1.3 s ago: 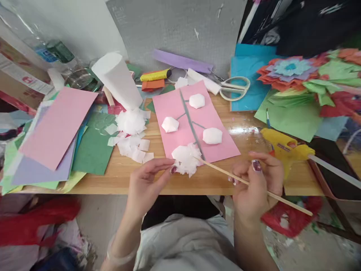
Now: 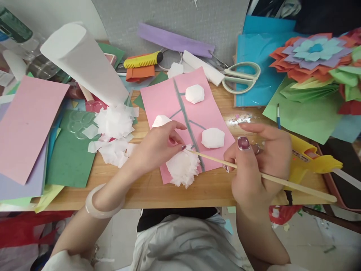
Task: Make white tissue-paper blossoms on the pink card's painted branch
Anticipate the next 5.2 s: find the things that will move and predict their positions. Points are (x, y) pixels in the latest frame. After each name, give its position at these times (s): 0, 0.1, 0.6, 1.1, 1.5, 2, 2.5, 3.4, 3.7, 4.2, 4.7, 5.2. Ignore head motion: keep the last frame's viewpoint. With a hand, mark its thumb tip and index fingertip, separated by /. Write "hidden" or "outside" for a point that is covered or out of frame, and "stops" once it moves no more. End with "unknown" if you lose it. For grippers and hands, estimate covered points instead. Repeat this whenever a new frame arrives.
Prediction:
wooden stick: (261, 175) (259, 170) (243, 145) (228, 136) (224, 132) (271, 162) (286, 200) (284, 236) (282, 239) (278, 245) (245, 223) (246, 216)
white tissue square: hidden hidden hidden hidden hidden hidden hidden hidden (117, 181) (119, 176) (141, 208) (161, 207)
left hand: (181, 146)/(185, 132) (181, 145)/(185, 132) (157, 161)/(167, 149) (157, 191)/(169, 172) (158, 189)/(169, 171) (153, 193)/(166, 176) (118, 170)/(115, 168) (113, 169)/(114, 161) (125, 173)/(128, 167) (127, 167)/(130, 160) (141, 185)/(134, 181) (156, 194)/(160, 177)
right hand: (239, 144)/(242, 130) (234, 139)/(235, 126) (222, 120)/(218, 116) (202, 124)/(197, 105) (203, 125)/(195, 106) (252, 134)/(253, 116) (270, 167)/(279, 156) (260, 190)/(266, 177) (254, 192)/(259, 183) (250, 195)/(255, 186) (232, 186)/(229, 173) (237, 184)/(233, 172)

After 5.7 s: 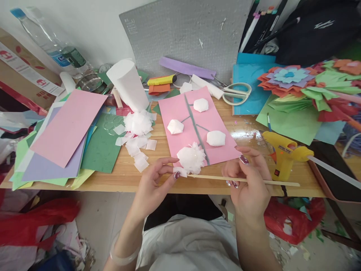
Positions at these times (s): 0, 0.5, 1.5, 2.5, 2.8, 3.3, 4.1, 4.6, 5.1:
wooden stick: (244, 180) (245, 179) (261, 159) (253, 154) (250, 152) (241, 139) (261, 147) (266, 180) (278, 195)
white tissue square: (180, 172) (187, 171) (204, 140) (200, 140) (199, 141) (198, 139) hidden hidden hidden
white tissue square: hidden hidden hidden hidden hidden hidden hidden (142, 165) (176, 164)
left hand: (177, 173)/(176, 161) (186, 180)/(185, 162) (193, 142)/(197, 129) (194, 141)/(196, 126) (193, 139)/(197, 127) (163, 174)/(176, 153) (161, 174)/(177, 155) (136, 167)/(134, 168) (170, 164)/(163, 160)
right hand: (241, 158)/(238, 151) (240, 158)/(237, 152) (246, 139)/(247, 134) (235, 138)/(238, 125) (232, 136)/(233, 125) (221, 130)/(218, 112) (243, 126)/(246, 112) (251, 156)/(257, 148) (272, 166)/(269, 159)

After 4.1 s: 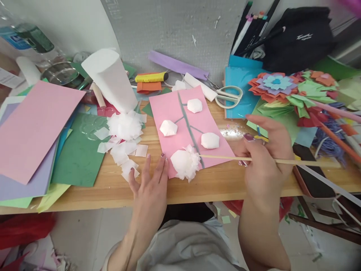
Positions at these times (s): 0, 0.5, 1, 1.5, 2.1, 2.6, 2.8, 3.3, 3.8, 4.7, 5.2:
wooden stick: (265, 160) (266, 192) (283, 212) (261, 166) (246, 153) (230, 141) (227, 140) (246, 147) (254, 157) (258, 169) (267, 186)
white tissue square: hidden (131, 175) (172, 175) (194, 150) (193, 150) hidden hidden hidden hidden hidden hidden
white tissue square: hidden hidden hidden (130, 166) (130, 166) (130, 166) (130, 166) (130, 166) (130, 166) (126, 165) (179, 157)
left hand: (154, 184)/(171, 162) (124, 178)/(122, 178) (165, 176)/(157, 171) (188, 150)/(186, 142) (173, 159)/(176, 150) (165, 173)/(172, 155) (165, 173)/(172, 155) (166, 171)/(173, 157) (146, 173)/(148, 163) (118, 174)/(121, 173) (174, 161)/(176, 164)
right hand: (245, 136)/(248, 121) (251, 167)/(256, 158) (277, 180)/(272, 171) (245, 144)/(246, 131) (230, 136)/(230, 124) (215, 131)/(209, 118) (208, 132)/(202, 116) (228, 131)/(230, 116) (236, 139)/(237, 127) (288, 150)/(256, 168) (292, 173)/(253, 189)

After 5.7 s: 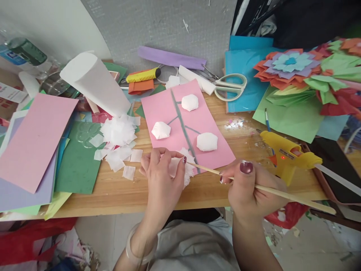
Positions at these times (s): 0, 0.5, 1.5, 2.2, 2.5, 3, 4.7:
wooden stick: (261, 187) (241, 179) (233, 147) (237, 169) (242, 166) (257, 172) hidden
left hand: (178, 160)/(180, 158) (162, 180)/(164, 168) (159, 182)/(164, 161) (158, 181)/(164, 162) (159, 181)/(164, 162) (156, 182)/(163, 168) (157, 181)/(162, 162)
right hand: (236, 163)/(220, 178) (215, 158)/(210, 174) (224, 128)/(214, 153) (229, 148)/(211, 165) (240, 146)/(219, 162) (259, 147)/(227, 163) unknown

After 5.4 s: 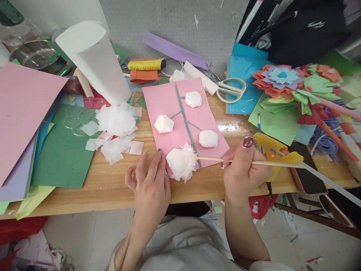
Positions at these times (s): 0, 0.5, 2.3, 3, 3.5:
wooden stick: (248, 162) (281, 185) hidden (228, 151) (263, 165)
white tissue square: (136, 148) (135, 149) (184, 151) (186, 153) hidden
left hand: (160, 175)/(168, 157) (131, 160)/(131, 153) (179, 155)/(183, 156) (162, 170)/(170, 156) (162, 172)/(171, 157)
right hand: (243, 143)/(221, 160) (308, 166)/(255, 182) unknown

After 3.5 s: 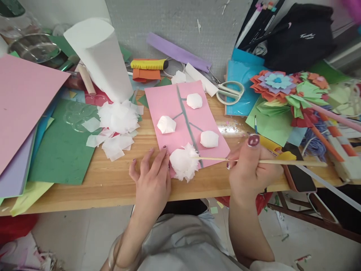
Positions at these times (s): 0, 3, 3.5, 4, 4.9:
wooden stick: (262, 161) hidden hidden (256, 158) (234, 151)
white tissue square: hidden (102, 134) (187, 151) stops
left hand: (163, 169)/(173, 155) (102, 140)/(105, 140) (181, 155)/(184, 156) (184, 153)/(188, 153) (167, 175)/(175, 171)

